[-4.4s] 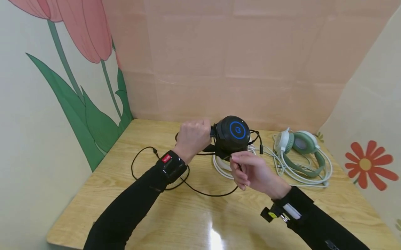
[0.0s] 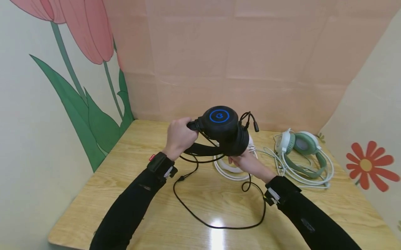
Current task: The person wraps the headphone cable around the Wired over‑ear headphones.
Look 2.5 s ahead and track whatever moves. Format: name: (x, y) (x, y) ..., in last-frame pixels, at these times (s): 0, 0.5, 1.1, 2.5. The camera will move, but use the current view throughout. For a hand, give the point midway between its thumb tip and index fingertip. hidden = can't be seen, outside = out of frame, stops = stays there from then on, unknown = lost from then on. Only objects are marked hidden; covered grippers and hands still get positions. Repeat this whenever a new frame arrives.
black wired over-ear headphones: hidden (213, 136) (206, 134) (204, 132)

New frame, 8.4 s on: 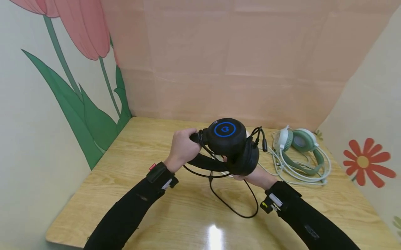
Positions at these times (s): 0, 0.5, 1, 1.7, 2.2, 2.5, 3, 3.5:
black wired over-ear headphones: (222, 149) (217, 146) (217, 144) (203, 137) (199, 130) (198, 127) (192, 126) (195, 125)
left hand: (209, 141) (204, 140) (203, 139) (190, 133) (187, 126) (186, 125) (182, 123) (187, 121)

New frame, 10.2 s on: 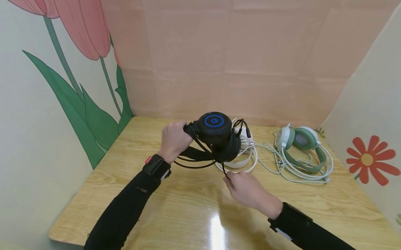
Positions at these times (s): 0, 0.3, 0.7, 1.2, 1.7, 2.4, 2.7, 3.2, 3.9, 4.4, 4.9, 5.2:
black wired over-ear headphones: (209, 139) (210, 142) (214, 145) (215, 145) (215, 144) (217, 147) (213, 149) (195, 156) (190, 163) (188, 157) (188, 150) (187, 146)
left hand: (200, 132) (202, 135) (206, 138) (206, 141) (206, 146) (209, 150) (210, 149) (191, 157) (184, 163) (182, 159) (183, 152) (181, 147)
right hand: (237, 181) (237, 182) (234, 175) (236, 169) (233, 158) (248, 139) (238, 140) (217, 148) (214, 147) (216, 152) (214, 158) (212, 156)

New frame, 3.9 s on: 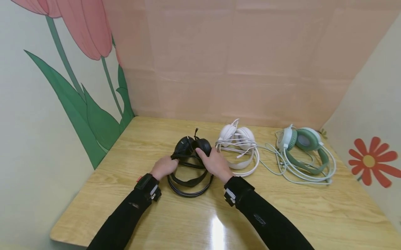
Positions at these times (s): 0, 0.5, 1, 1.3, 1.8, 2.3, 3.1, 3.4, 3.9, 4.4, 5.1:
black wired over-ear headphones: (191, 163) (189, 158) (190, 150) (188, 146) (188, 142) stops
left hand: (186, 164) (184, 159) (184, 152) (183, 148) (181, 146) (181, 145) stops
right hand: (216, 148) (218, 152) (216, 159) (214, 157) (213, 150) (214, 149) (213, 148) (213, 151) (243, 150) (287, 135) (298, 155)

